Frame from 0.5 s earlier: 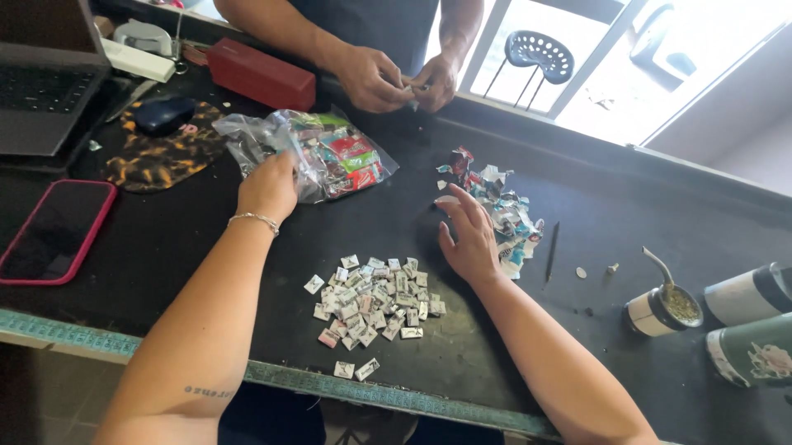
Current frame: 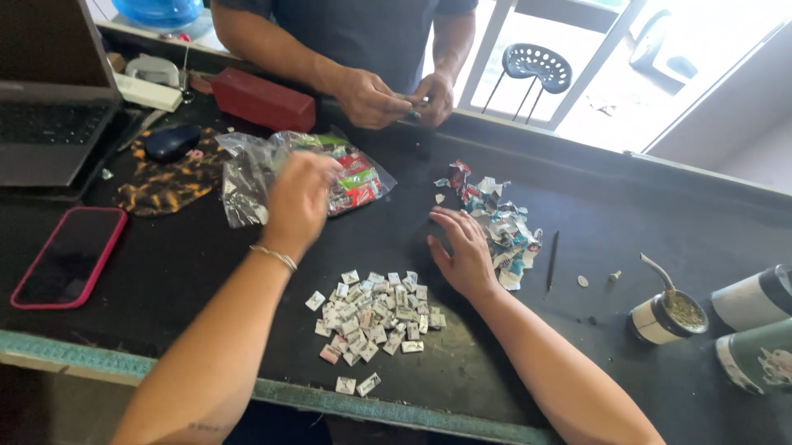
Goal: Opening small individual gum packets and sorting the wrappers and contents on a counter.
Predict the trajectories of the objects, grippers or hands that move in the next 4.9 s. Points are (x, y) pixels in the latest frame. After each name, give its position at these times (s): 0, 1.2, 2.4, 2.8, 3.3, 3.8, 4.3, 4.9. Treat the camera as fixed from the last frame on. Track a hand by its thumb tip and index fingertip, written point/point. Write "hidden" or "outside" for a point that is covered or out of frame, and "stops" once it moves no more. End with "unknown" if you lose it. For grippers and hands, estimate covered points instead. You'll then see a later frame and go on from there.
black gum packet: hidden (410, 248) (404, 244) (392, 233) (397, 240) (399, 225) (405, 224) (408, 223)
left hand: (325, 174)/(338, 170) (395, 225)/(394, 230) (387, 219)/(383, 223) (374, 208)/(366, 217) (377, 217)/(372, 223) (416, 257)/(401, 242) (406, 251)/(403, 252) (399, 239)/(396, 247)
right hand: (430, 238)/(431, 212) (425, 241)/(400, 255) (424, 250)/(402, 251) (414, 262)/(405, 258) (413, 263)/(401, 260) (415, 254)/(412, 264) (409, 253)/(414, 275) (416, 251)/(409, 267)

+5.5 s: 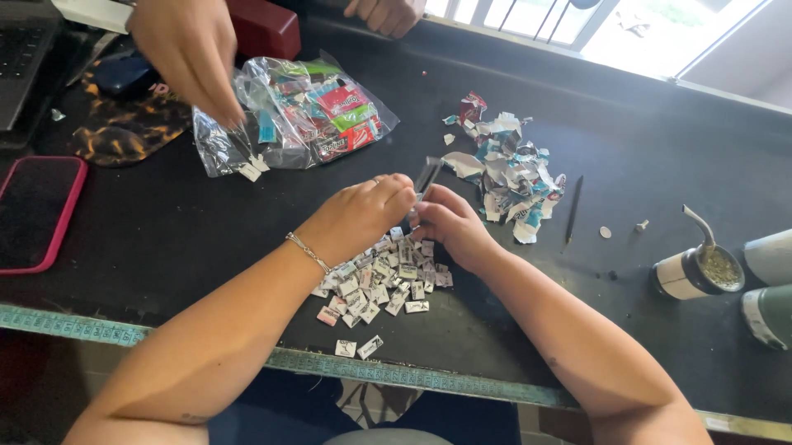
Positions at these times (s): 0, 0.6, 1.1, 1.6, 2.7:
black gum packet: (424, 184) (433, 180) (429, 189) (430, 190) (404, 207)
left hand: (405, 200)/(403, 199) (400, 177)/(394, 190) (414, 201)/(400, 197) (406, 178)/(396, 186) (379, 156)/(377, 171)
right hand: (423, 201)/(417, 207) (419, 204)/(419, 206) (414, 215)/(416, 217) (411, 212)/(407, 208) (410, 222)/(419, 211)

